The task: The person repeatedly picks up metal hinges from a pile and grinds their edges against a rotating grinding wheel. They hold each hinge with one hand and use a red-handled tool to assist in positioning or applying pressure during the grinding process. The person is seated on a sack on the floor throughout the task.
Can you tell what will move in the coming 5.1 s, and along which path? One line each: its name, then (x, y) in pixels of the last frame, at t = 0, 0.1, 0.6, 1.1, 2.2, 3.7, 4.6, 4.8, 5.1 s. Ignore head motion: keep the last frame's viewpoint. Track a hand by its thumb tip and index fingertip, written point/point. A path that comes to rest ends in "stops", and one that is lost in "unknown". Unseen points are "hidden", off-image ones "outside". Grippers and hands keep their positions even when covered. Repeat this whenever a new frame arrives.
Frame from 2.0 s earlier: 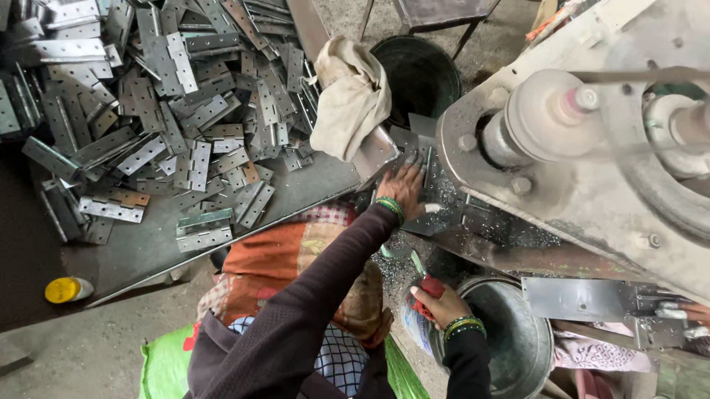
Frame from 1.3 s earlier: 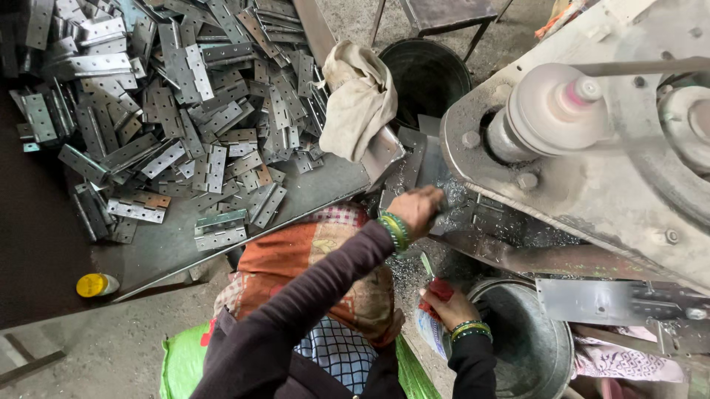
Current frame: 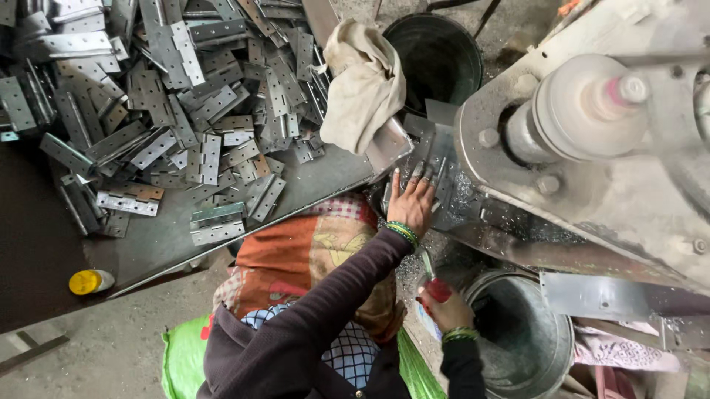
steel hinge: (437, 181) (437, 179) (439, 180) (443, 166) (443, 154) hidden hidden hidden hidden
steel hinge: (264, 197) (264, 197) (264, 197) (264, 197) (264, 197) (257, 181) (428, 199) (436, 194) (434, 185)
left hand: (427, 203)/(434, 179) (424, 202)/(431, 182) (424, 208)/(429, 187) (426, 193)/(434, 175) (429, 187)/(436, 168) (280, 188)/(269, 173) (413, 217)/(420, 197) (437, 219)/(432, 190) (430, 214)/(433, 186)

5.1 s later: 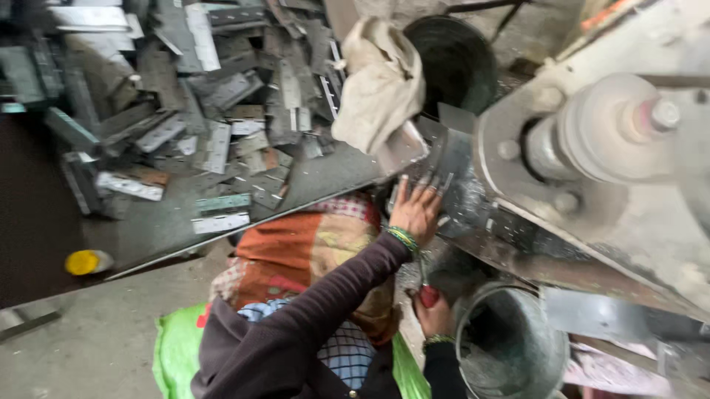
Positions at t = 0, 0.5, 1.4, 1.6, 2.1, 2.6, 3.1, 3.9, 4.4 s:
red-handled lever: (428, 296) (432, 296) (441, 293) stops
steel hinge: (443, 190) (448, 183) (449, 181) (451, 172) (450, 171) (449, 172) (451, 167) (455, 162) (455, 163)
left hand: (435, 218)/(440, 191) (432, 209)/(442, 184) (433, 204)/(440, 185) (436, 196)/(444, 177) (435, 200)/(443, 179) (431, 204)/(442, 180) (434, 199)/(442, 178) (440, 187)/(448, 169) (455, 194)/(448, 166)
right hand: (414, 294)/(428, 290) (417, 293)/(432, 293) (425, 294)/(432, 297) (424, 295)/(436, 298) (427, 295)/(438, 299) (428, 295)/(440, 298) (422, 294)/(429, 303) (420, 295)/(431, 296) (423, 293)/(435, 295)

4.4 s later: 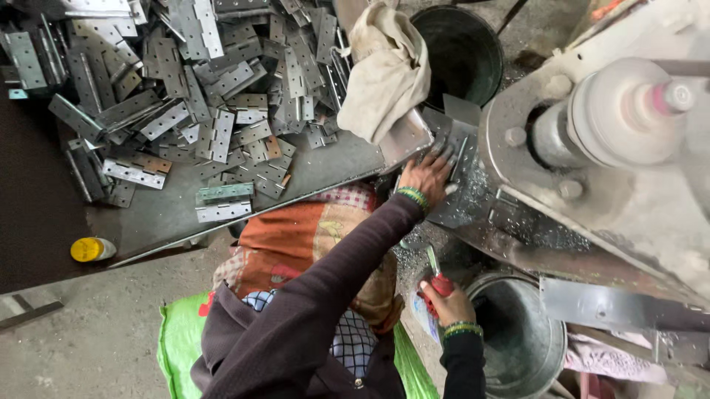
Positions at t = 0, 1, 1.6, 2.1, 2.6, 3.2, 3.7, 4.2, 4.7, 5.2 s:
steel hinge: (458, 155) (448, 188) (443, 186) (451, 176) (448, 175) (456, 165) (459, 152) (458, 152) hidden hidden
greenish steel hinge: (224, 203) (224, 203) (224, 203) (224, 203) (224, 203) (224, 203) (224, 203) (224, 203) (224, 203) (218, 175)
left hand: (458, 187)/(451, 158) (439, 219)/(449, 196) (421, 209)/(435, 187) (436, 200)/(443, 184) (433, 208)/(439, 189) (430, 196)/(446, 168) (439, 187)/(450, 163) (450, 190)/(451, 167) (310, 200)/(313, 181) (242, 165)/(243, 158)
right hand: (425, 286)/(436, 288) (420, 279)/(425, 286) (410, 282)/(421, 282) (418, 284)/(430, 282) (416, 281)/(427, 282) (416, 282)/(425, 284) (426, 285)/(436, 289) (422, 285)/(430, 296) (407, 253)/(417, 264) unknown

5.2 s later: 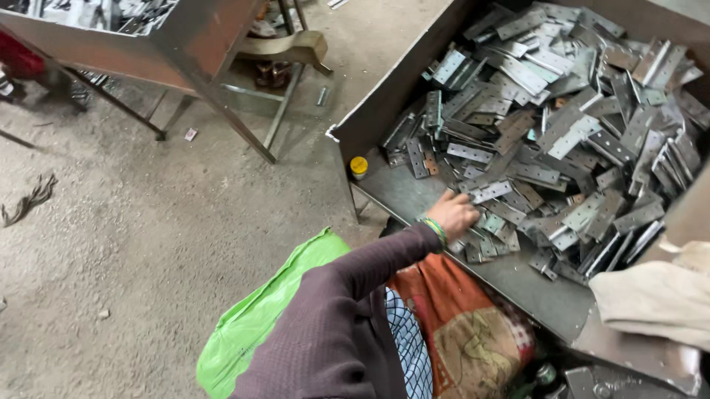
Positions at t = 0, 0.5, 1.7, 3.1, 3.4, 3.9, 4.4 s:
greenish steel hinge: (457, 216) (602, 376) outside outside outside outside outside
left hand: (466, 224)/(471, 221) (572, 372)/(586, 357) outside outside outside outside outside

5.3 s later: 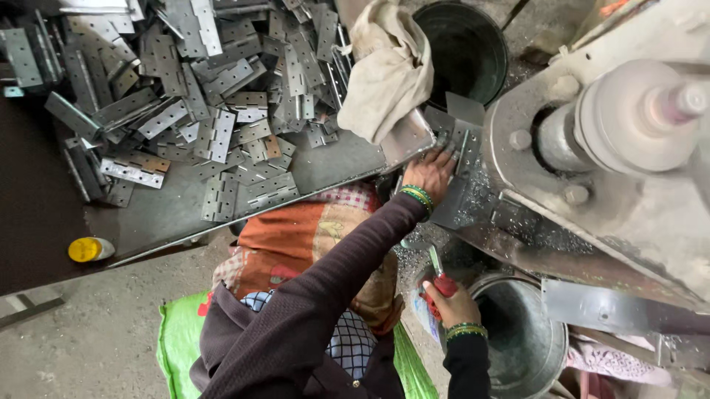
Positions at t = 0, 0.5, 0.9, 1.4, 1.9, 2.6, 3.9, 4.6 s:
greenish steel hinge: (459, 152) (462, 149) (461, 148) (440, 208) (448, 181) (447, 183) (454, 159) (454, 165)
left hand: (444, 171)/(452, 156) (447, 164)/(457, 147) (445, 174)/(457, 148) (434, 225)/(437, 199) (447, 194)/(448, 181) (441, 208)/(444, 178) (435, 187)/(445, 167) (439, 197)/(442, 180)
right hand: (426, 288)/(436, 291) (425, 284)/(433, 289) (412, 282)/(424, 281) (427, 277)/(440, 279) (425, 275)/(441, 276) (421, 284)/(436, 286) (415, 284)/(427, 281) (415, 284)/(427, 283)

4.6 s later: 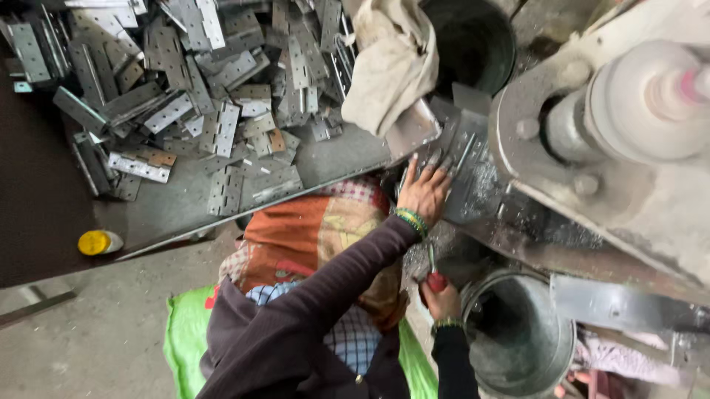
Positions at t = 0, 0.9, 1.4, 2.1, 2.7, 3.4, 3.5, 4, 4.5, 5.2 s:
greenish steel hinge: (461, 158) (481, 99) hidden hidden hidden hidden hidden hidden hidden hidden
steel hinge: (275, 185) (275, 185) (275, 185) (275, 185) (277, 182) (331, 178) (392, 182) (447, 188) (455, 178) (454, 178)
left hand: (446, 191)/(449, 173) (466, 180)/(463, 153) (294, 185)/(289, 163) (266, 186)/(255, 162) (258, 180)/(261, 172) (324, 187)/(328, 170) (369, 194)/(379, 178) (440, 211)/(448, 181) (439, 201)/(445, 181) (437, 204)/(446, 183)

